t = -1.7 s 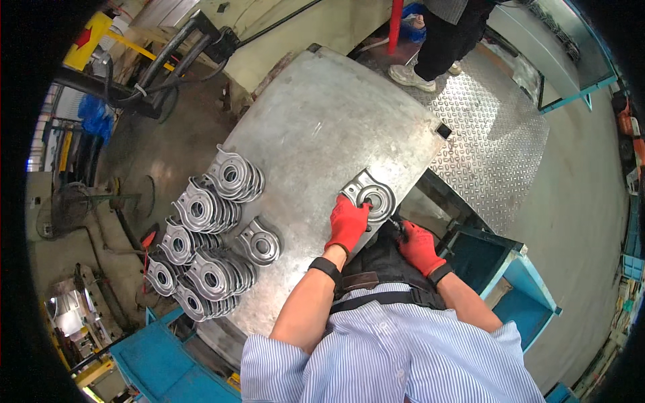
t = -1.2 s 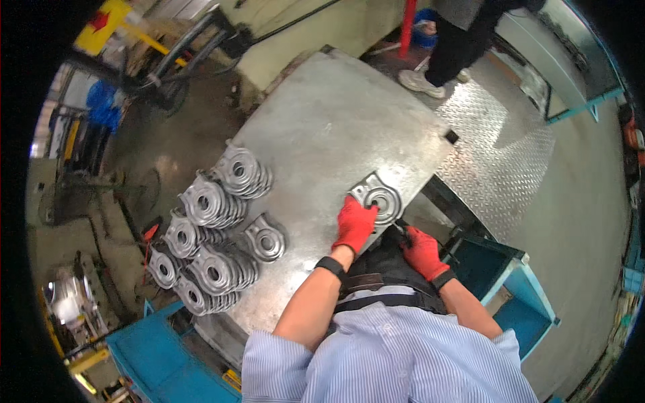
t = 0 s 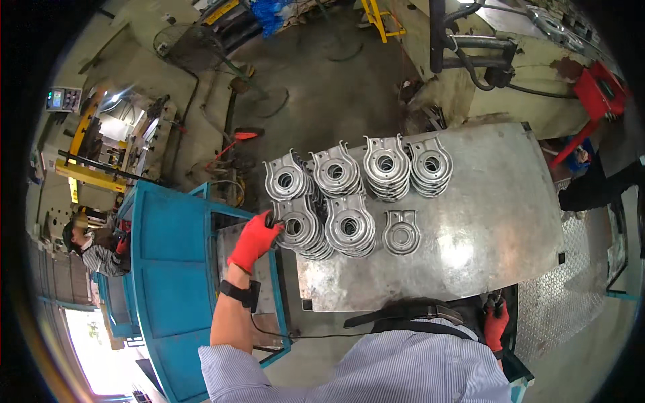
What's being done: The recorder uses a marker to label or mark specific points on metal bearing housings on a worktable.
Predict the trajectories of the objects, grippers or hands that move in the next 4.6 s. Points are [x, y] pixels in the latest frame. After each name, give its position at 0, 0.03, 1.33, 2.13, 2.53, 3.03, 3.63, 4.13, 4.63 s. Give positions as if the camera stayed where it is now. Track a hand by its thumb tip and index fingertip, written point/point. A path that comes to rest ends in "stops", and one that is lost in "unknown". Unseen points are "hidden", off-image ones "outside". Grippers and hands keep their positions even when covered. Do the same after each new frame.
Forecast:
black marker: [497, 302] [497, 303] [525, 326] [527, 311] [527, 322] [523, 325] [498, 323] [482, 309] [483, 303]
metal bearing housing: hidden hidden [546, 16] [551, 59] [534, 213] [519, 245] [499, 254] [478, 273] [484, 268]
metal bearing housing: hidden hidden hidden [567, 67] [540, 216] [522, 248] stops
left hand: [288, 226]/[276, 210] [287, 226]/[275, 211] [554, 33]/[540, 8] [562, 78]/[554, 51] [529, 203]/[532, 201] [516, 248]/[504, 243] [492, 259]/[484, 262] [469, 281]/[468, 282] [478, 277]/[466, 279]
right hand: [493, 306]/[498, 298] [492, 307]/[498, 299] [521, 330]/[523, 329] [524, 316]/[523, 315] [525, 322]/[526, 318] [520, 324]/[524, 320] [494, 326]/[501, 320] [479, 319]/[488, 308] [479, 315]/[489, 304]

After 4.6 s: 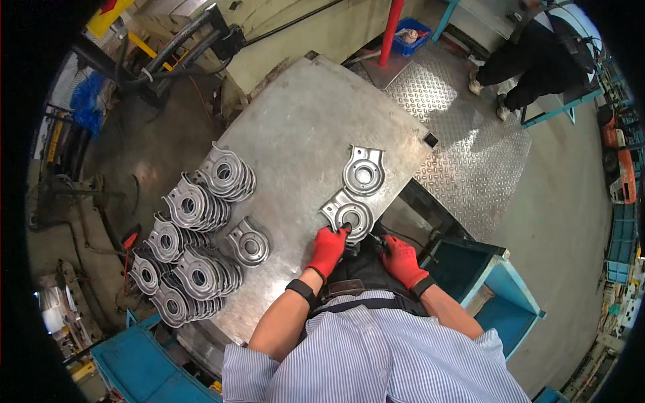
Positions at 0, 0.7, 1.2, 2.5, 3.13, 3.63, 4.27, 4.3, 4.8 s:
black marker: [380, 242] [379, 243] [377, 244] [390, 239] [398, 238] [386, 236] [381, 232] stops
metal bearing housing: [349, 217] [351, 218] [349, 217] [250, 244] [245, 248] stops
metal bearing housing: [364, 173] [364, 173] [364, 173] [364, 173] [363, 174] [351, 200] stops
left hand: [350, 227]/[343, 236] [353, 226]/[345, 237] [348, 227]/[341, 237] [258, 263]/[243, 258] [363, 181]/[342, 167] [355, 207]/[332, 209] stops
right hand: [385, 254]/[387, 238] [384, 254]/[386, 239] [381, 253]/[383, 238] [389, 247]/[391, 233] [399, 249]/[403, 234] [388, 245]/[391, 230] [386, 240]/[387, 228] stops

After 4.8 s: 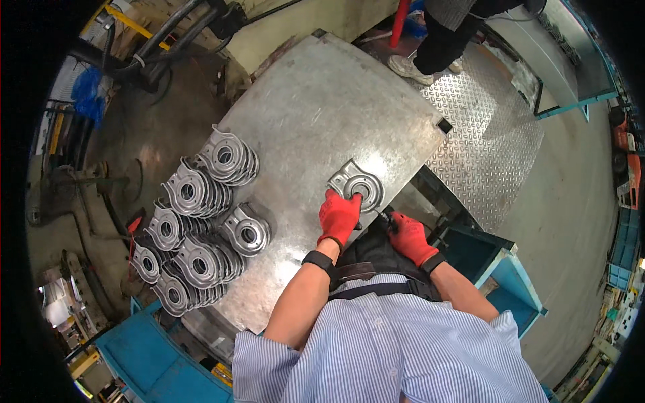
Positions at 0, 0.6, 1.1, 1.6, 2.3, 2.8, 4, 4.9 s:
black marker: [388, 220] [384, 224] [391, 231] [399, 227] [397, 222] [402, 221] [403, 224] [400, 228]
metal bearing housing: [359, 188] [356, 193] [356, 191] [299, 223] [263, 230] [267, 230] [250, 224] [250, 224]
left hand: [364, 196]/[340, 197] [360, 198]/[335, 197] [361, 198]/[334, 197] [307, 228]/[280, 227] [277, 252]/[271, 260] [272, 245]/[277, 255] [258, 246]/[272, 251] [264, 237]/[272, 234]
right hand: [391, 230]/[393, 216] [388, 235]/[392, 222] [394, 242]/[398, 228] [398, 234]/[400, 221] [396, 230]/[398, 216] [402, 228]/[404, 216] [401, 229]/[401, 219] [398, 232]/[398, 221]

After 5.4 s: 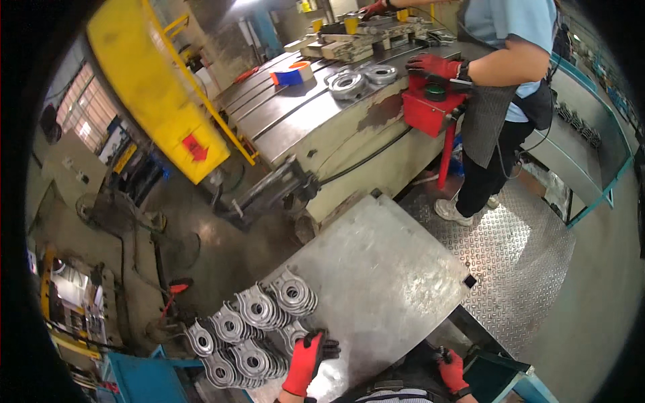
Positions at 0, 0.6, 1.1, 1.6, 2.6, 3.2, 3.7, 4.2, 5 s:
black marker: [444, 355] [482, 345] [480, 348] [497, 352] [472, 345] [447, 372] [414, 366] [414, 359] [412, 357]
metal bearing housing: [346, 83] [355, 71] [348, 86] [329, 182] [401, 306] [389, 327] [388, 339] stops
metal bearing housing: hidden hidden hidden [337, 184] [404, 309] stops
left hand: [325, 335]/[329, 334] [367, 92]/[343, 79] [354, 102]/[343, 74] [340, 198]/[330, 189] [402, 309]/[390, 310] [380, 334]/[378, 338] [388, 345]/[383, 348] [389, 343]/[380, 343] [386, 343]/[376, 343]
right hand: [442, 360]/[446, 352] [477, 352]/[481, 352] [475, 353]/[477, 355] [493, 358]/[496, 353] [469, 349]/[472, 338] [444, 376]/[446, 368] [416, 375]/[420, 362] [415, 368]/[420, 355] [416, 367]/[419, 355]

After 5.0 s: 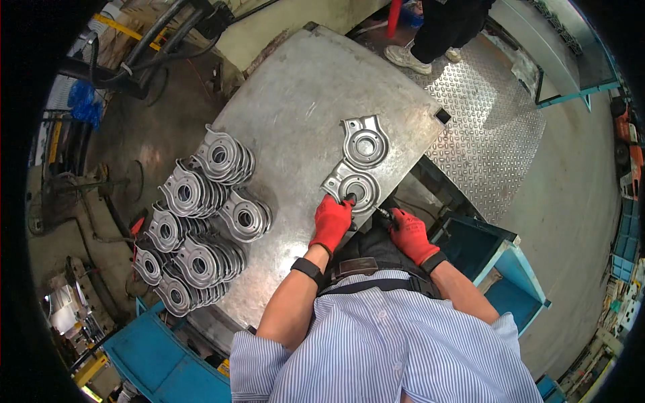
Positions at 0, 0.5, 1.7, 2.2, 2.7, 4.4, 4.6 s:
metal bearing housing: [354, 188] [355, 189] [352, 190] [276, 223] [242, 218] stops
metal bearing housing: [365, 144] [365, 144] [365, 144] [365, 144] [365, 144] [361, 179] [359, 180]
left hand: [353, 200]/[340, 203] [354, 201]/[340, 203] [349, 201]/[336, 205] [274, 233]/[257, 229] [244, 232]/[229, 230] [362, 188]/[356, 189] [360, 188]/[353, 186]

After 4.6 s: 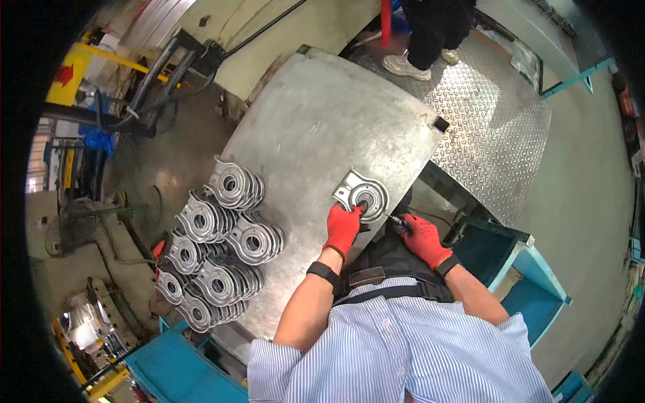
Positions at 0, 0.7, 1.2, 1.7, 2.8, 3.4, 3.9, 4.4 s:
black marker: [400, 223] [400, 223] [398, 222] [395, 224] [416, 219] [415, 216] [420, 218] [424, 213]
metal bearing housing: [364, 197] [366, 199] [364, 198] [363, 200] [249, 247] stops
left hand: [366, 205]/[359, 204] [368, 206]/[361, 205] [365, 208]/[355, 205] [365, 207]/[357, 205] [271, 259]/[258, 261] [267, 253]/[267, 256] [281, 260]/[272, 262] [322, 242]/[303, 225]
right hand: [404, 233]/[406, 218] [404, 233]/[406, 217] [402, 234]/[405, 220] [400, 234]/[404, 221] [416, 225]/[415, 214] [414, 221]/[413, 210] [418, 224]/[418, 211] [422, 222]/[422, 215]

